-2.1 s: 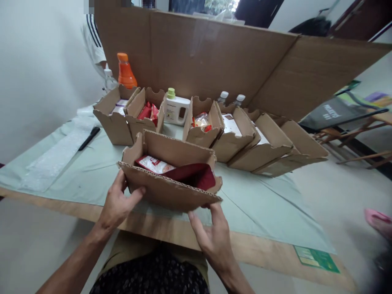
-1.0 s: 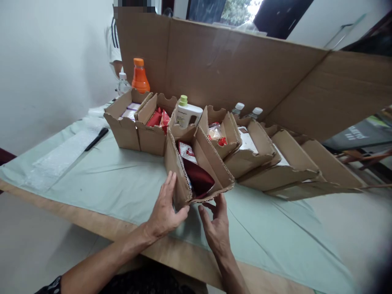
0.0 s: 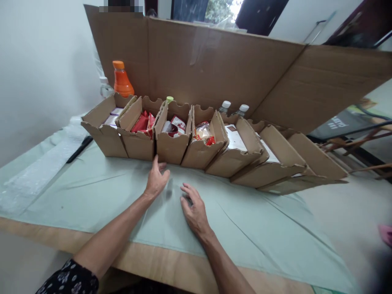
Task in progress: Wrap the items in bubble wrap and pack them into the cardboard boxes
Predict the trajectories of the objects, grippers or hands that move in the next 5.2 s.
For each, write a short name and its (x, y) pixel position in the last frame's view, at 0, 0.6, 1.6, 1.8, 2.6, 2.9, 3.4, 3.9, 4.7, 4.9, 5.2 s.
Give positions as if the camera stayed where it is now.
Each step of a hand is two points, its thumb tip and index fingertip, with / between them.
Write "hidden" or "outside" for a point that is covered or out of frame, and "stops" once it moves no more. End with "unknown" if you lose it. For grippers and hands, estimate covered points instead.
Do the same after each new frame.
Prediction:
cardboard box with maroon and white packets: (173, 134) (171, 124) stops
cardboard box with red snack bags: (141, 128) (141, 128) (163, 211) (183, 187) (197, 172) stops
long bubble wrap strip: (37, 174) (37, 174) (37, 174) (37, 174) (35, 166) (34, 165) (38, 160) (38, 155) (165, 227) (168, 229) (136, 243)
right hand: (183, 199)/(179, 189) (157, 151)/(150, 132) (196, 250)/(201, 224) (199, 215)/(203, 212) (205, 222)/(206, 213) (195, 228)/(194, 218) (172, 239)/(169, 230) (169, 242)/(164, 235) (207, 231)/(206, 210) (204, 239)/(203, 217) (155, 281)/(153, 262)

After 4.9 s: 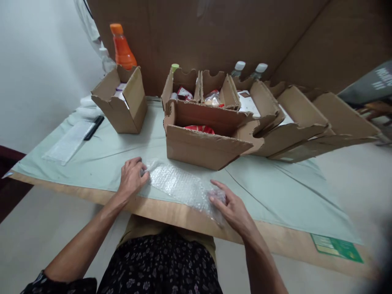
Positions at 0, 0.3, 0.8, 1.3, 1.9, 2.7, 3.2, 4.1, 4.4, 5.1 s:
cardboard box with red snack bags: (209, 137) (209, 137) (209, 137) (209, 137) (209, 137) (209, 137) (209, 137) (209, 137) (209, 137) (213, 129)
long bubble wrap strip: (183, 187) (156, 196) (143, 174) (144, 161) (144, 171) (147, 185) (148, 189) (161, 196) (232, 144) hidden
left hand: (145, 172)/(144, 168) (136, 151)/(137, 145) (141, 224)/(146, 196) (143, 179)/(144, 165) (142, 197)/(147, 192) (144, 199)/(149, 190) (145, 197)/(148, 186) (158, 199)/(161, 194) (169, 167)/(165, 144) (184, 142)/(188, 137)
right hand: (214, 194)/(213, 180) (174, 221)/(171, 210) (166, 201)/(162, 193) (166, 195)/(153, 187) (161, 193)/(154, 191) (167, 200)/(159, 194) (165, 198)/(160, 190) (175, 214)/(179, 186) (240, 179)/(238, 171) (219, 135)/(220, 137)

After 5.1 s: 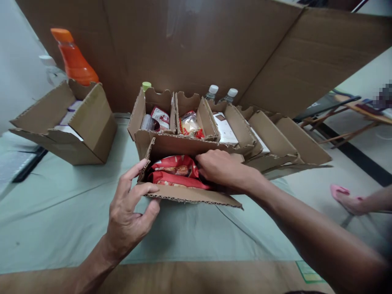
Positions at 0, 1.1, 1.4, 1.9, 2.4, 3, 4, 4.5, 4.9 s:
cardboard box with red snack bags: (190, 176) (176, 198) (142, 217) (117, 186) (116, 177) (114, 130) (104, 121) stops
cardboard box with purple and white packs: (70, 124) (70, 124) (70, 124) (70, 124) (70, 124) (70, 124) (35, 179) (52, 220) (154, 172)
left hand: (155, 192)/(160, 187) (122, 240)/(113, 206) (91, 234)/(93, 205) (104, 236)/(94, 207) (109, 221)/(107, 201) (103, 160)/(104, 161) (70, 202)/(72, 208) outside (91, 188)/(101, 168)
right hand: (198, 166)/(199, 167) (191, 239)/(194, 230) (166, 271)/(171, 241) (152, 223)/(154, 199) (138, 229)/(140, 199) (145, 200)/(140, 185) (142, 198)/(137, 194) (134, 216)/(131, 196) (200, 185)/(188, 170)

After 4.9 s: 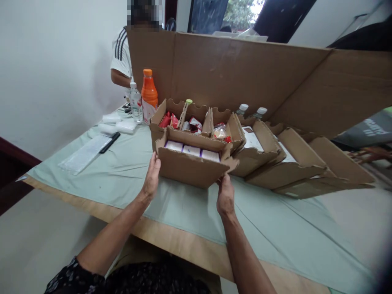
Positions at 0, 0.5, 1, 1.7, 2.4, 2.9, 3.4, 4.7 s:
folded bubble wrap sheet: (85, 154) (85, 154) (88, 153) (192, 215) (189, 214) (185, 234) (184, 234) (189, 220)
left hand: (154, 160)/(156, 153) (149, 209)/(154, 202) (84, 164)/(81, 167) (167, 229)/(175, 213) (166, 202)/(168, 200) (146, 244)/(164, 224) (143, 247)/(165, 231) (161, 211)/(159, 206)
right hand: (226, 177)/(216, 168) (219, 179)/(217, 177) (215, 182)/(215, 180) (223, 217)/(217, 205) (219, 215)/(212, 208) (213, 270)/(205, 253) (210, 243)/(207, 226) (215, 219)/(220, 210)

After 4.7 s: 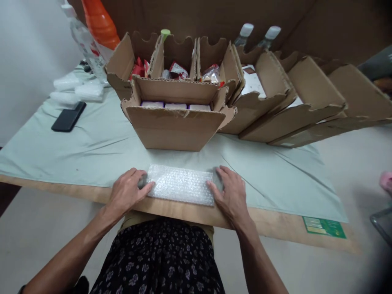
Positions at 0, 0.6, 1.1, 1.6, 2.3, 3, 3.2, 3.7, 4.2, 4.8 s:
folded bubble wrap sheet: (181, 185) (184, 196) (176, 197) (180, 181) (182, 177) (203, 195) (202, 195) (189, 181) (190, 182) (190, 201)
left hand: (150, 182)/(147, 177) (170, 164)/(176, 156) (167, 227)/(182, 218) (171, 192)/(173, 174) (173, 191)/(175, 172) (199, 229)/(204, 202) (175, 179)/(176, 163) (159, 176)/(158, 157) (172, 187)/(181, 176) (159, 186)/(163, 171)
right hand: (207, 180)/(212, 170) (193, 221)/(201, 198) (189, 220)/(185, 210) (198, 220)/(193, 210) (190, 206)/(184, 195) (232, 210)/(233, 194) (220, 202)/(231, 186) (217, 179)/(229, 161) (224, 189)/(222, 179) (221, 198)/(226, 193)

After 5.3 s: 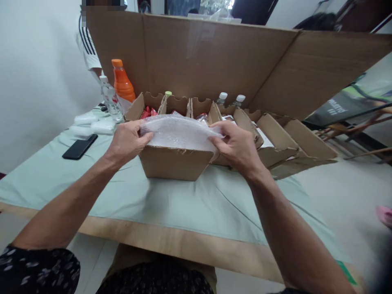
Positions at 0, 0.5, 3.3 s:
cardboard box with purple and white packs: (178, 154) (178, 154) (105, 126)
folded bubble wrap sheet: (179, 133) (180, 142) (104, 120)
left hand: (150, 131)/(149, 133) (159, 135)/(158, 132) (117, 151)/(83, 139)
right hand: (212, 135)/(209, 131) (199, 125)/(204, 130) (140, 178)/(135, 169)

